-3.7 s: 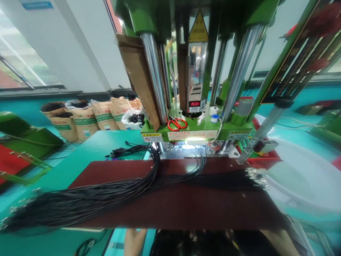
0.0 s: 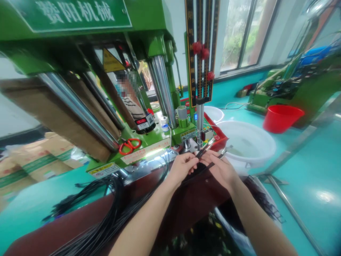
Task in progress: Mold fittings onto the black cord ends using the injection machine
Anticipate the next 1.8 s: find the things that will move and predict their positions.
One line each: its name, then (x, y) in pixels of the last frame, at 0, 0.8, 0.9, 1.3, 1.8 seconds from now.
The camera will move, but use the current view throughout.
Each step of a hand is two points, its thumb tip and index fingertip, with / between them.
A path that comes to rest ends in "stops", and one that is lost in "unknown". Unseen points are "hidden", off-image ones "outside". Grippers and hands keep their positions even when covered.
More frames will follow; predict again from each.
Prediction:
bundle of black cords with metal ends: (160, 188) (167, 187) (168, 187) stops
left hand: (199, 159)/(195, 165) (210, 155)/(212, 163) (214, 158)/(217, 165) (226, 169)/(220, 170) (218, 160)/(219, 165)
right hand: (209, 155)/(204, 150) (214, 153)/(207, 149) (216, 153)/(207, 148) (226, 154)/(211, 148) (216, 158)/(217, 158)

